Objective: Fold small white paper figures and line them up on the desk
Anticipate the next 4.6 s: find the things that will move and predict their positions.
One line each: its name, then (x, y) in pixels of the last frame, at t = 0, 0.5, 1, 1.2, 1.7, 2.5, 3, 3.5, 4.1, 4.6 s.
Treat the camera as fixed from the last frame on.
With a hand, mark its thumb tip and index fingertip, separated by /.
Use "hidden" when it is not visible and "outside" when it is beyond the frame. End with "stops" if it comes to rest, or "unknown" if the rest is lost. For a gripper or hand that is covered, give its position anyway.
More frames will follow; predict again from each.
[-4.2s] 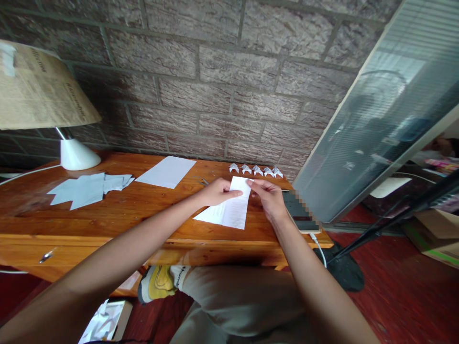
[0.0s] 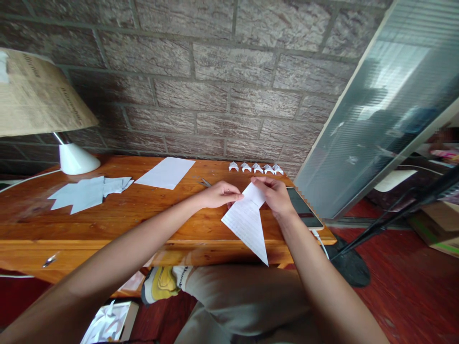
folded white lined paper: (247, 216) (260, 207) (254, 208) (255, 209) (247, 211) (255, 206) (256, 199) (253, 199) (255, 203) (254, 205)
right hand: (251, 179)/(250, 181) (269, 173)/(268, 175) (265, 174)/(264, 176) (263, 174)/(263, 177) (253, 179)/(252, 180) (262, 172)/(263, 169) (252, 179)/(253, 182) (260, 176)/(260, 175) (259, 176)/(258, 177) (266, 176)/(266, 174)

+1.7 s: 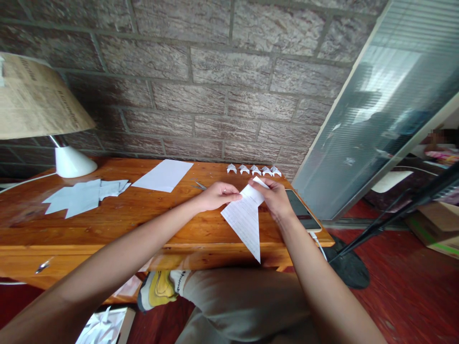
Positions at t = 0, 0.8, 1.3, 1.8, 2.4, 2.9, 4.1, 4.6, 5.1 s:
folded white lined paper: (245, 213) (253, 208) (254, 201) (251, 201) (253, 205) (252, 208) (250, 203) (233, 193) (226, 213)
left hand: (244, 198)/(239, 201) (244, 200)/(239, 206) (244, 192)/(239, 202) (242, 194)/(235, 202) (244, 197)/(236, 205) (244, 199)/(235, 206) (242, 191)/(237, 199) (230, 175)/(227, 181) (237, 193)/(234, 199)
right hand: (250, 181)/(250, 182) (259, 174)/(260, 171) (250, 182)/(250, 184) (257, 179)/(258, 177) (256, 179)/(256, 179) (263, 178)/(264, 176) (268, 175)/(267, 177) (260, 179)/(261, 177) (239, 196)/(239, 192)

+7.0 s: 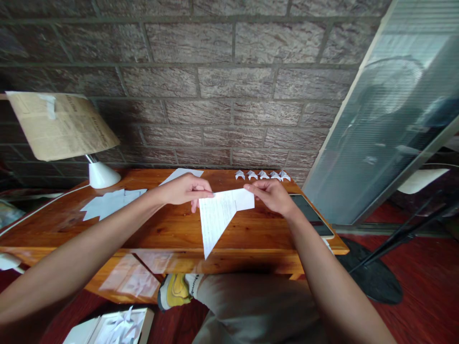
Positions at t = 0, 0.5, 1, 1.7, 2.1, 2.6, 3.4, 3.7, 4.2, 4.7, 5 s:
folded white lined paper: (219, 210) (231, 194) (202, 189) (207, 217) (212, 223) (211, 220) (208, 220) (210, 223) (213, 225) (218, 224) (218, 224)
black-handled scissors: (211, 193) (211, 193) (211, 193) (248, 199) (246, 201) (249, 213) (241, 266) (235, 280) (230, 289) (226, 286) (226, 287)
left hand: (215, 197)/(212, 202) (189, 194)/(193, 174) (187, 199)/(192, 193) (195, 239)/(207, 221) (201, 240)/(213, 227) (203, 240)/(213, 233) (209, 238)/(216, 233) (213, 244)/(219, 238) (216, 247)/(222, 242) (215, 268)/(225, 243) (214, 267)/(226, 244)
right hand: (245, 188)/(250, 199) (262, 181)/(263, 191) (232, 192)/(230, 186) (254, 208)/(253, 202) (243, 201)/(253, 200) (243, 213)/(250, 210) (237, 264)/(241, 261) (233, 276)/(235, 273) (229, 283)/(233, 275) (226, 269)/(222, 275) (228, 274)/(224, 279)

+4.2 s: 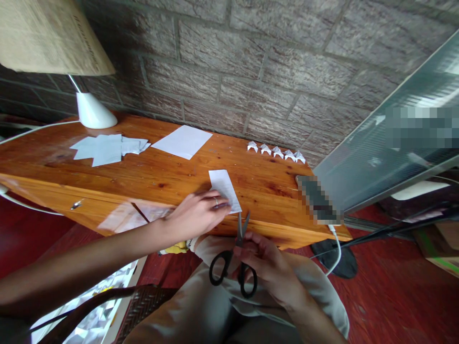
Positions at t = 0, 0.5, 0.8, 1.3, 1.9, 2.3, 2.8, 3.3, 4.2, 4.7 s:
left hand: (225, 213)/(230, 209) (220, 232)/(234, 211) (218, 231)/(234, 212) (222, 216)/(236, 200) (223, 207)/(231, 206) (224, 214)/(238, 209) (226, 216)/(237, 211) (222, 229)/(234, 212) (220, 225)/(233, 212) (219, 224)/(232, 212)
right hand: (237, 249)/(238, 242) (234, 236)/(228, 239) (236, 240)/(229, 244) (237, 245)/(230, 249) (237, 241)/(227, 241) (238, 239)/(227, 237) (242, 235)/(230, 233) (241, 239)/(231, 237) (242, 242)/(231, 241) (242, 242)/(232, 241)

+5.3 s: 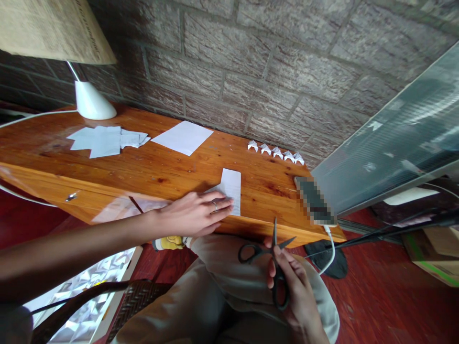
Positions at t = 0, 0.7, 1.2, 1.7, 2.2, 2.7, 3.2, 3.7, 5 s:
black-handled scissors: (272, 253) (240, 273) (240, 275) (238, 270) (236, 271) (236, 270) (227, 264) (228, 267) (226, 253)
left hand: (217, 223)/(231, 210) (220, 213)/(227, 214) (221, 204)/(228, 204) (213, 204)/(224, 199) (212, 205)/(226, 200) (213, 208)/(223, 209) (219, 208)/(226, 206) (223, 212)/(229, 210) (217, 211)/(229, 210)
right hand: (271, 247)/(263, 244) (242, 262)/(230, 262) (242, 262)/(230, 262) (241, 260)/(229, 260) (238, 261)/(226, 262) (239, 260)/(228, 261) (232, 253)/(221, 255) (231, 256)/(221, 257) (229, 244)/(220, 243)

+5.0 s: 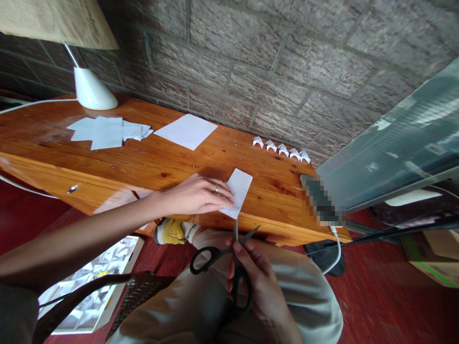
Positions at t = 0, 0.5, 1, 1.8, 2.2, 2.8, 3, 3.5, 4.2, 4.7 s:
black-handled scissors: (232, 252) (232, 249) (232, 245) (235, 242) (236, 237) (236, 235) (234, 233) (236, 231) (251, 240) (249, 251)
left hand: (223, 209)/(235, 208) (222, 215)/(232, 214) (222, 215)/(231, 215) (222, 216)/(231, 215) (221, 216)/(232, 215) (220, 214)/(234, 213) (220, 215)/(231, 217) (220, 215)/(234, 216) (218, 216)/(233, 213) (220, 205)/(223, 207)
right hand: (236, 243)/(225, 242) (237, 240)/(226, 237) (236, 236)/(227, 236) (239, 234)/(229, 234) (239, 229)/(232, 231) (241, 227)/(234, 233) (238, 226)/(233, 235) (240, 224)/(237, 240) (254, 233)/(245, 232) (254, 244)/(243, 240)

